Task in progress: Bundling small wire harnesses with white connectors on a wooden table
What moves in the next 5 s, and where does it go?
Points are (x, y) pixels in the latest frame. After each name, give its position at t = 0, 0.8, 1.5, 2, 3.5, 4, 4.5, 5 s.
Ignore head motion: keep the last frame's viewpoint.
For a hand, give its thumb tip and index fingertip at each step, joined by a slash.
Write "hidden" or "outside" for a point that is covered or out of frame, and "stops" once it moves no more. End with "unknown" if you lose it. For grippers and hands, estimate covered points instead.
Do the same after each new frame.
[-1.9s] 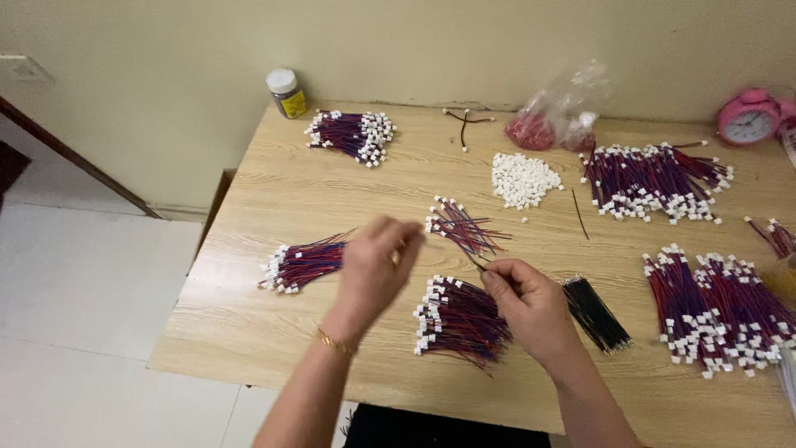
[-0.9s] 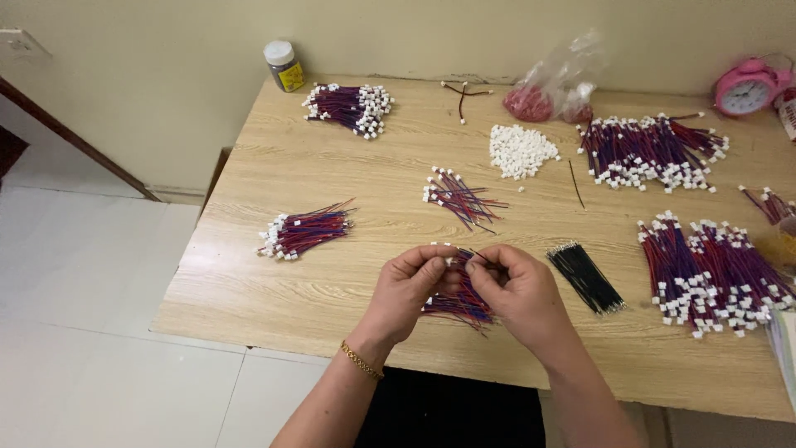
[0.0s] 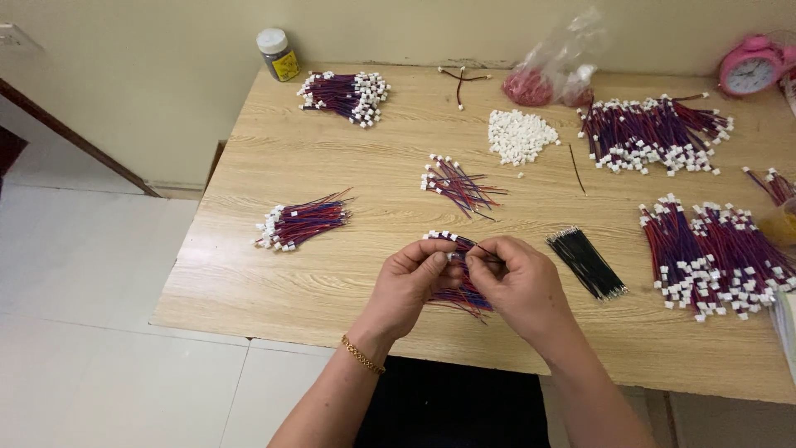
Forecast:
thin black wire strands: (481, 250) (475, 246) (498, 227) (501, 205) (477, 248) (476, 247) (478, 245) (471, 246)
red-blue wire harness with white connector: hidden hidden hidden (464, 161) (453, 249) stops
left hand: (442, 257)/(452, 249) (447, 254)/(456, 246) (454, 164)/(462, 162) (459, 163)/(462, 154) (444, 246)/(450, 241) stops
right hand: (468, 261)/(473, 258) (463, 256)/(464, 255) (494, 229)/(483, 225) (507, 203)/(504, 208) (465, 246)/(468, 248) (463, 249)/(466, 253) (468, 250)/(471, 250) (457, 248)/(461, 246)

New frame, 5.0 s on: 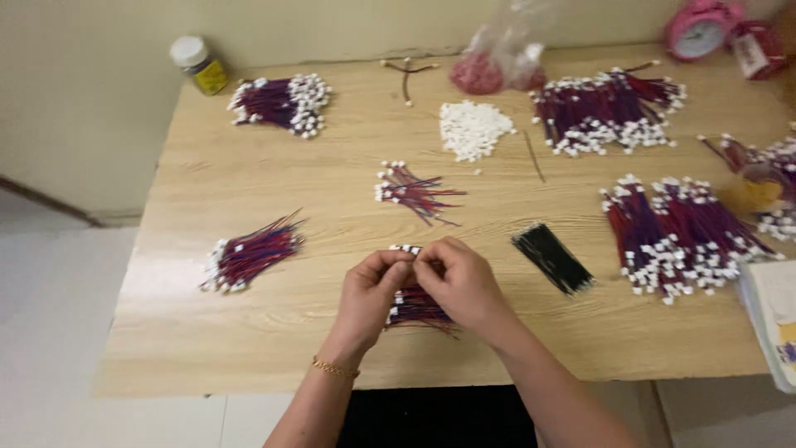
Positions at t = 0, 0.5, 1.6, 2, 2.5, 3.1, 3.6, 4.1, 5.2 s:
small bunch of black wires: hidden (544, 245) (573, 215) (576, 211) (628, 197) (539, 138) (527, 182) (485, 176) (452, 256)
red-blue wire harness with white connector: hidden hidden hidden hidden hidden hidden hidden (404, 173) (416, 265)
left hand: (408, 264)/(415, 258) (392, 267)/(392, 259) (420, 242)/(424, 226) (511, 243)/(514, 213) (569, 304)/(564, 245) (344, 245)/(336, 223) (400, 161)/(402, 153) (396, 170)/(396, 164) (400, 266)/(407, 254)
right hand: (415, 267)/(419, 264) (524, 262)/(538, 258) (569, 223)/(556, 224) (570, 215)/(558, 217) (623, 202)/(610, 205) (529, 136)/(542, 148) (515, 187)/(511, 207) (476, 188)/(471, 195) (433, 269)/(439, 263)

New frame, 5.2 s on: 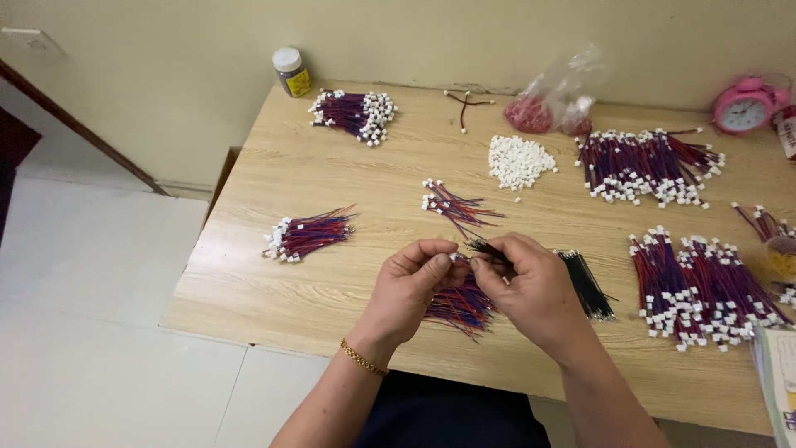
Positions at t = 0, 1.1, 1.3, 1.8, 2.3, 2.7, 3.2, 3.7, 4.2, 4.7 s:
small bunch of black wires: (494, 254) (531, 216) (508, 219) (485, 227) (481, 247) (481, 247) (477, 244) (471, 244) (497, 226) (507, 224)
red-blue wire harness with white connector: hidden hidden (453, 213) (442, 210) (454, 242) (450, 247) (450, 247) (453, 247) (460, 254) hidden
left hand: (445, 257)/(453, 249) (428, 226)/(431, 219) (441, 220)/(443, 212) (428, 215)/(432, 208) (444, 241)/(446, 239) (437, 242)/(445, 238) (438, 244)/(446, 239) (441, 249)/(448, 244) (438, 250)/(445, 246) (437, 212)/(439, 204)
right hand: (476, 261)/(481, 258) (530, 216)/(522, 222) (505, 223)/(501, 221) (478, 228)/(474, 232) (468, 244)/(464, 242) (462, 245)/(463, 244) (456, 246)/(462, 245) (453, 245)/(461, 246) (486, 231)/(480, 241) (502, 224)/(498, 233)

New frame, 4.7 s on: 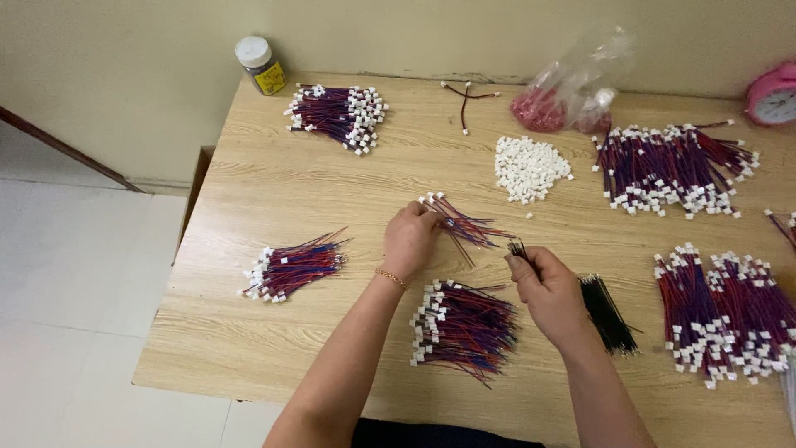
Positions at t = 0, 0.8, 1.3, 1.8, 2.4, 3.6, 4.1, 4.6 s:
small bunch of black wires: (522, 258) (503, 272) (507, 286) (507, 291) (508, 289) (496, 275) (473, 272) (539, 226)
red-blue wire harness with white connector: (450, 227) (480, 271) (475, 283) (471, 285) (473, 288) (468, 278) (457, 277) (464, 275)
left hand: (438, 228)/(440, 220) (467, 270)/(470, 259) (461, 276)/(463, 272) (454, 274)/(463, 269) (457, 278)/(466, 271) (453, 268)/(463, 263) (445, 274)/(451, 270) (413, 205)/(417, 189)
right hand: (517, 258)/(512, 268) (484, 276)/(483, 271) (483, 285)/(481, 283) (482, 294)/(482, 290) (484, 291)/(489, 291) (473, 280)/(476, 280) (455, 281)/(465, 280) (540, 225)/(523, 235)

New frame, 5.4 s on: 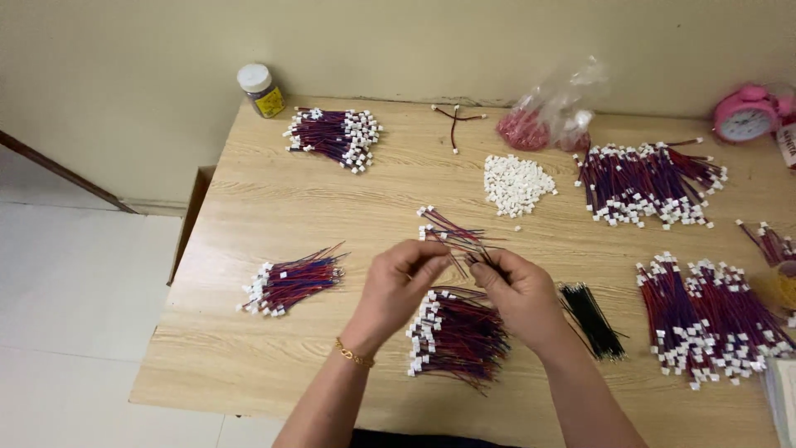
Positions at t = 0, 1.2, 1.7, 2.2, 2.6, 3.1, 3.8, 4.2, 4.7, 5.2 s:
small bunch of black wires: (491, 265) (489, 300) (492, 298) (490, 292) (476, 293) (549, 234) (490, 232) (483, 260) (487, 291) (484, 299)
red-blue wire harness with white connector: (460, 255) (458, 294) (460, 296) (461, 294) (457, 295) (461, 287) hidden hidden hidden hidden
red-blue wire harness with white connector: hidden hidden hidden hidden hidden hidden (446, 218) (464, 243) (472, 279) (464, 289)
left hand: (447, 258)/(452, 249) (443, 291)/(450, 283) (445, 293)/(451, 285) (445, 293)/(452, 285) (449, 295)/(454, 290) (422, 264)/(427, 253) (419, 208)/(422, 206) (442, 249)/(449, 240) (446, 283)/(452, 281) (443, 287)/(451, 279)
right hand: (474, 264)/(469, 264) (468, 298)/(469, 294) (473, 303)/(474, 300) (474, 299)/(476, 295) (462, 299)/(465, 294) (544, 239)/(530, 242) (489, 234)/(477, 237) (474, 254)/(463, 255) (464, 294)/(457, 288) (462, 300)/(469, 300)

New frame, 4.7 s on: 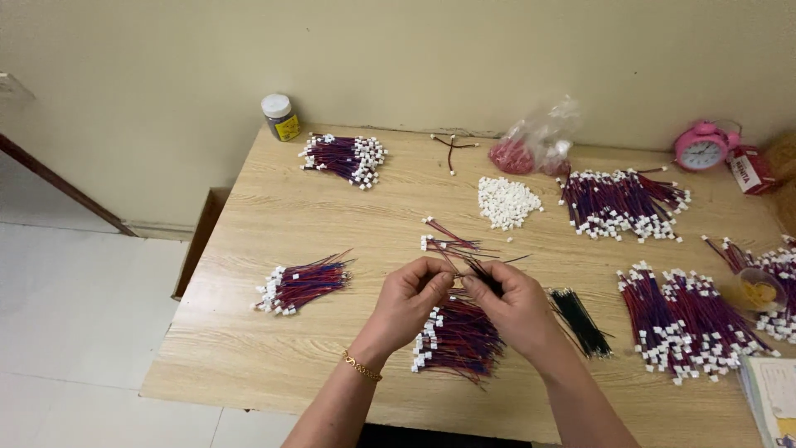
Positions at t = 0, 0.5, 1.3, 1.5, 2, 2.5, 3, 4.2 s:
small bunch of black wires: (486, 279) (484, 284) (481, 277) (476, 276) (467, 269) (504, 241) (482, 242) (480, 273)
red-blue wire harness with white connector: (473, 273) (465, 283) (459, 286) (457, 284) (454, 289) (459, 282) (459, 282) hidden
red-blue wire harness with white connector: hidden hidden hidden hidden hidden (442, 232) (442, 229) (456, 274)
left hand: (450, 275)/(455, 274) (446, 282)/(453, 276) (444, 280)/(454, 275) (446, 280)/(456, 274) (444, 285)/(448, 277) (428, 230)/(426, 219) (425, 227)/(423, 217) (441, 274)/(442, 267)
right hand: (467, 281)/(460, 278) (466, 285)/(471, 286) (467, 278)/(470, 277) (461, 276)/(464, 275) (465, 281)/(463, 282) (509, 244)/(503, 253) (483, 246)/(476, 252) (469, 271)/(463, 266)

